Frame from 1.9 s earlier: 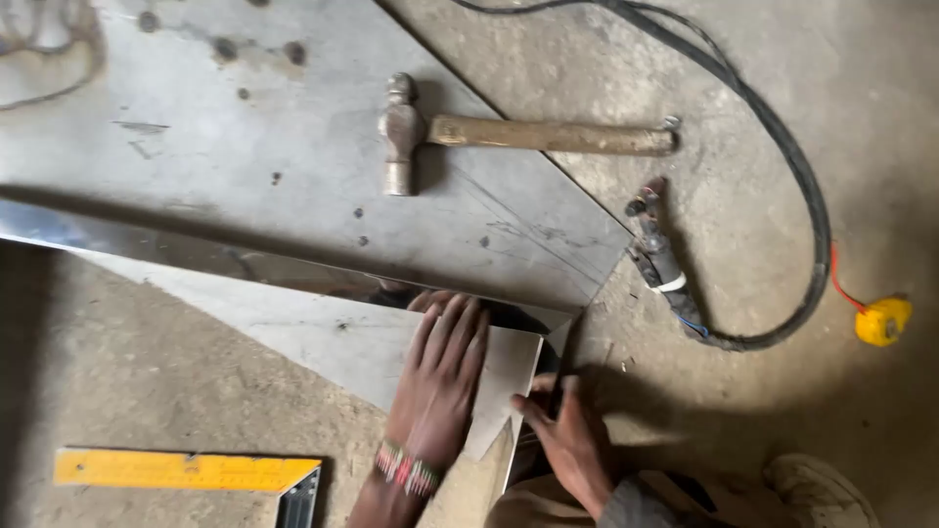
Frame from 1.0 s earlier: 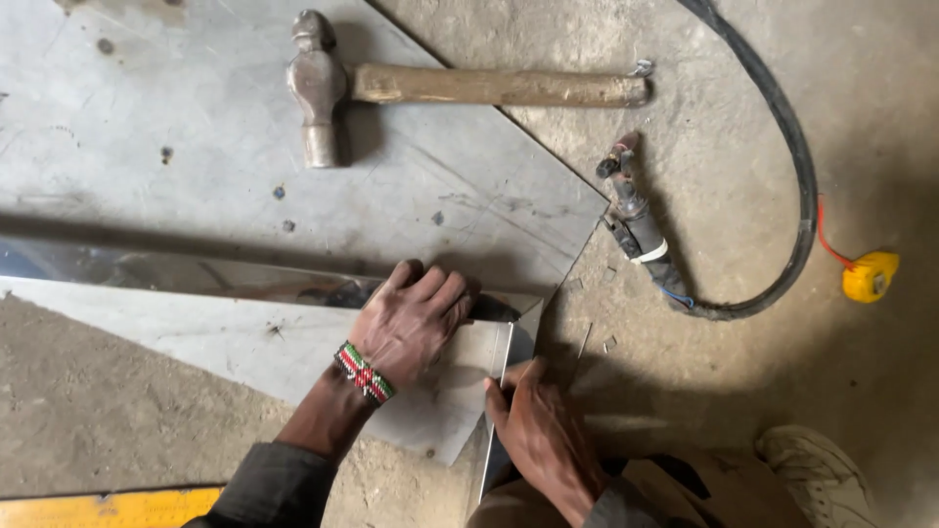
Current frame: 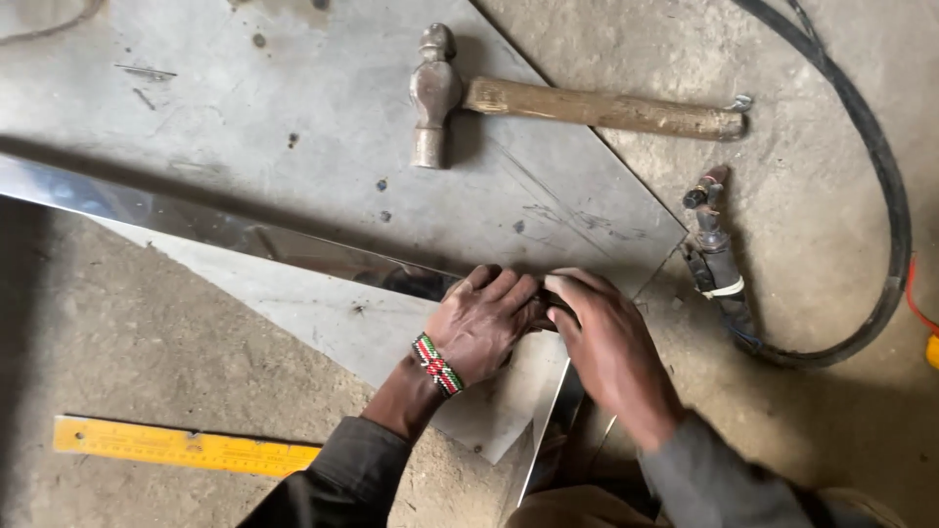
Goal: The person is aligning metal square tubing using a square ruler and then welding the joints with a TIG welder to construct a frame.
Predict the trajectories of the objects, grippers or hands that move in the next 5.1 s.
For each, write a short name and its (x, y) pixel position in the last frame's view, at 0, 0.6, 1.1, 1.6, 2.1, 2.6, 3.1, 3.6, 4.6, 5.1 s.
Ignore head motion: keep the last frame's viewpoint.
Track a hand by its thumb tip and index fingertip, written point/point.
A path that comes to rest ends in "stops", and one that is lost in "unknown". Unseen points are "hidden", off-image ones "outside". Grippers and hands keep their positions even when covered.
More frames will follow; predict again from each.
yellow try square with black handle: (198, 447) (198, 447) (229, 440) (406, 380) (460, 315) (462, 312) (460, 311) stops
steel square-tube frame: (249, 238) (267, 235) (280, 237) (251, 238) (272, 244) (260, 242) (258, 238) (265, 237) stops
left hand: (541, 320)/(531, 309) (267, 410)/(290, 420) (333, 485)/(280, 497) (512, 415)/(501, 401) (549, 401)/(525, 363) (548, 400)/(525, 366) (551, 392)/(525, 363) stops
right hand: (552, 312)/(542, 281) (533, 312)/(533, 292) (520, 314)/(525, 295) (533, 299)/(521, 294) (548, 294)/(528, 286) (543, 295)/(523, 290) (541, 293)/(523, 286) (543, 290)/(521, 283) (540, 281)/(522, 279) (546, 279)/(522, 277)

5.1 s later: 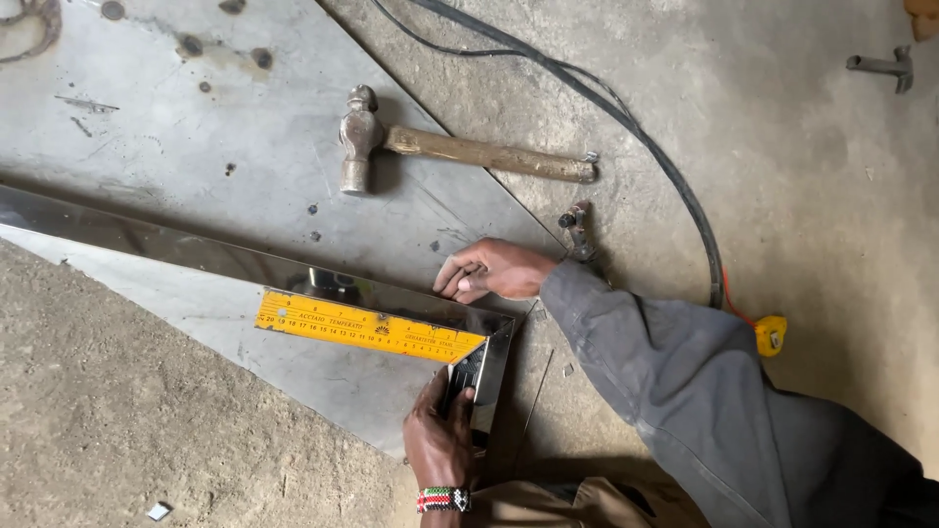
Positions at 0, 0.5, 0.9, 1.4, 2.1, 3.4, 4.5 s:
right hand: (459, 290)/(439, 290) (453, 290)/(437, 290) (456, 298)/(436, 293) (451, 303)/(436, 294) (452, 303)/(437, 305) (453, 311)/(435, 307) (472, 302)/(443, 294)

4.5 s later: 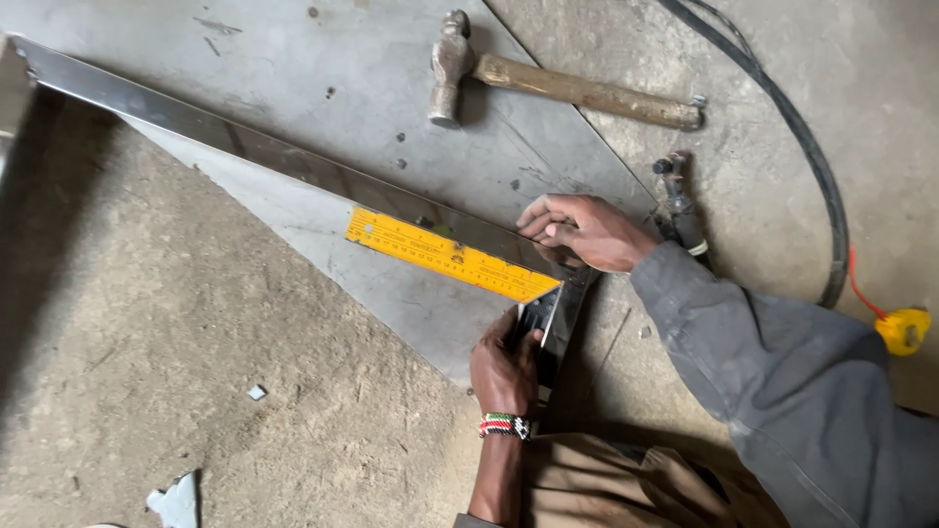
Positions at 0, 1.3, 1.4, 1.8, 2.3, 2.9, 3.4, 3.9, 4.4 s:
right hand: (550, 233)/(520, 223) (525, 245)/(514, 238) (520, 254)/(511, 244) (529, 249)/(518, 239) (528, 243)/(517, 234) (531, 248)/(520, 237) (531, 244)/(520, 232) (540, 244)/(526, 233) (537, 246)/(529, 235)

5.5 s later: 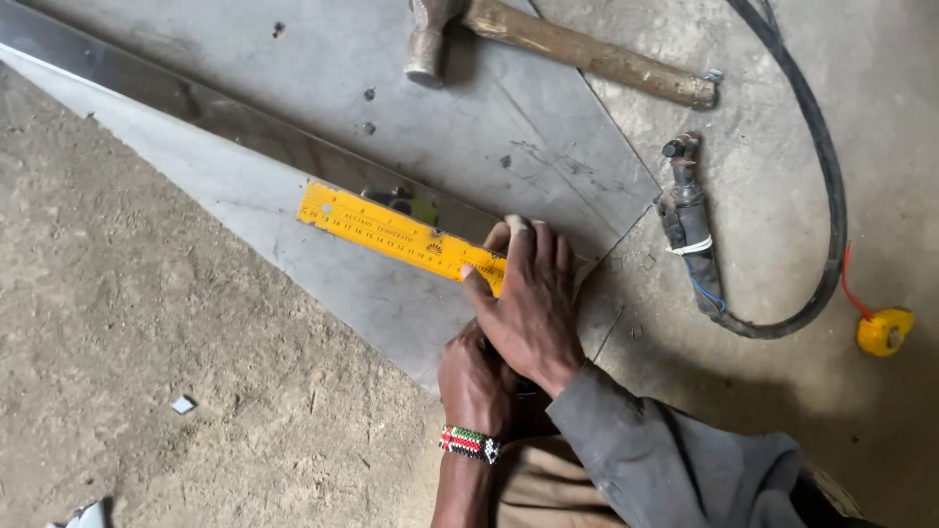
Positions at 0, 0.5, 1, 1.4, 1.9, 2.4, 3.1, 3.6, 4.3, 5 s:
yellow try square with black handle: (430, 249) (430, 251) (437, 251) (439, 252) (436, 252) (367, 274) (348, 274) stops
TIG welding torch: (688, 223) (688, 223) (688, 223) (688, 223) (688, 223) (688, 223) (688, 223) (688, 223) (771, 271) (646, 332)
steel square-tube frame: (257, 132) (242, 114) (205, 109) (200, 121) (233, 125) (245, 128) (213, 137) (204, 142) (193, 143) (196, 131)
left hand: (509, 342)/(503, 349) (517, 346)/(508, 341) (523, 332)/(502, 303) (522, 334)/(502, 303) (525, 335)/(507, 310) (450, 332)/(390, 290) (453, 235)/(473, 226) (428, 252)/(476, 223) stops
right hand: (470, 272)/(496, 244) (486, 274)/(495, 251) (514, 251)/(503, 228) (514, 253)/(498, 226) (519, 250)/(507, 222) (518, 251)/(506, 226) (690, 254)/(768, 228) (770, 258)/(791, 212) (771, 329)/(828, 222) (658, 372)/(672, 283)

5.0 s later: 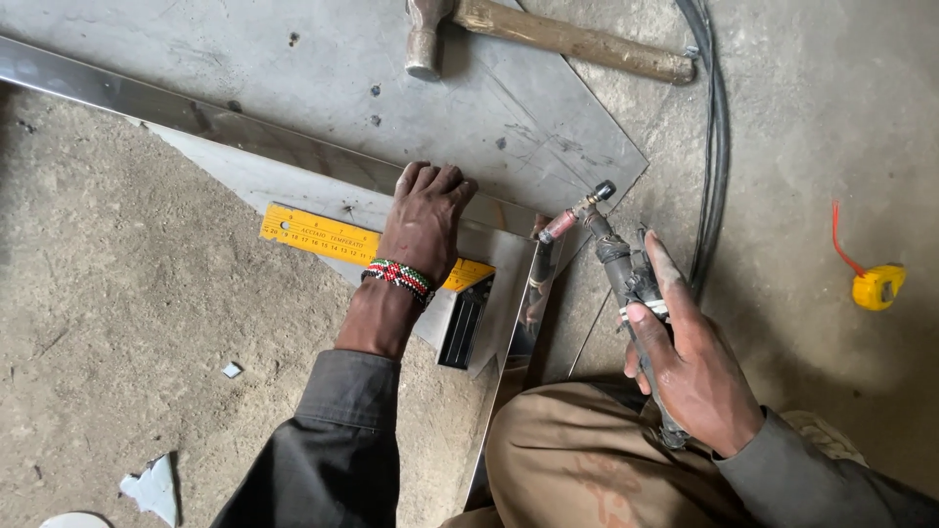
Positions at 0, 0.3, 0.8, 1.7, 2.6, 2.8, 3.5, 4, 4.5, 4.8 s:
yellow try square with black handle: (367, 248) (367, 248) (367, 248) (367, 248) (367, 248) (367, 248) (398, 251) (380, 286) (381, 296) (381, 296)
TIG welding torch: (628, 279) (625, 278) (622, 280) (659, 266) (649, 271) (649, 272) (710, 202) (639, 113) (672, 118) (682, 132)
steel square-tube frame: (238, 129) (238, 130) (238, 129) (241, 129) (242, 128) (241, 131) (256, 147) (256, 147) (309, 158) (331, 169)
left hand: (432, 225)/(474, 196) (436, 226)/(473, 194) (421, 223)/(473, 198) (435, 221)/(474, 190) (428, 222)/(476, 193) (431, 217)/(476, 188) (516, 311)/(500, 316) (403, 396)/(424, 406) (474, 400)/(482, 407) (469, 374)/(458, 395)
right hand: (637, 307)/(648, 234) (634, 305)/(647, 237) (626, 316)/(635, 245) (672, 288)/(687, 228) (651, 300)/(670, 243) (643, 305)/(661, 240) (711, 233)/(718, 187) (623, 157)/(655, 119) (655, 153)/(678, 108) (661, 166)/(688, 124)

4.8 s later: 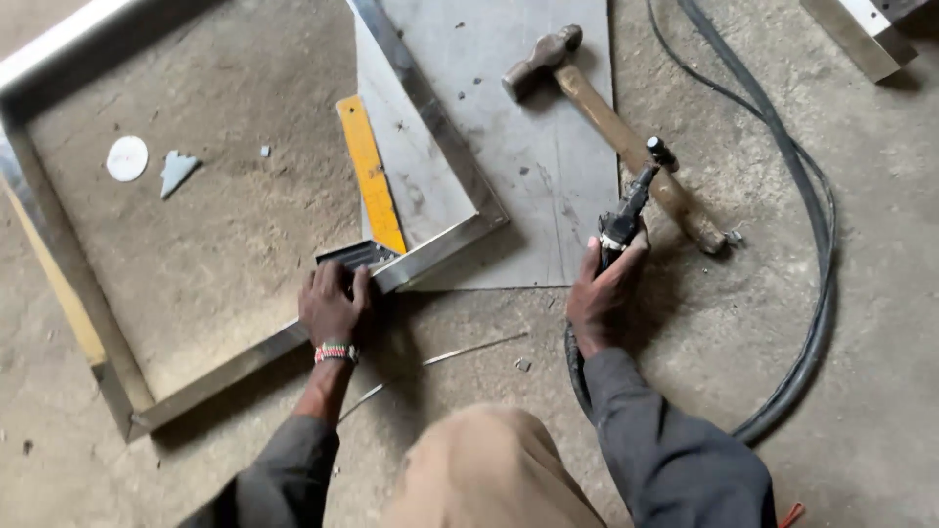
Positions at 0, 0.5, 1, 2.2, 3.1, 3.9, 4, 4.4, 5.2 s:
TIG welding torch: (622, 223) (627, 223) (512, 200) (474, 202) (475, 197) (528, 234) (531, 238) (509, 265) (489, 271)
steel square-tube frame: (414, 88) (433, 98) (408, 81) (410, 74) (411, 71) (414, 69) (415, 72) (418, 72) (413, 78)
left hand: (362, 268)/(345, 278) (358, 315)/(357, 288) (352, 306)/(340, 282) stops
right hand: (593, 238)/(636, 226) (605, 240)/(641, 230) (520, 228)/(506, 150) (477, 230)/(457, 165) (478, 220)/(475, 159) (539, 246)/(548, 216) (542, 251)/(550, 226) (507, 282)/(544, 238) (477, 296)/(516, 255)

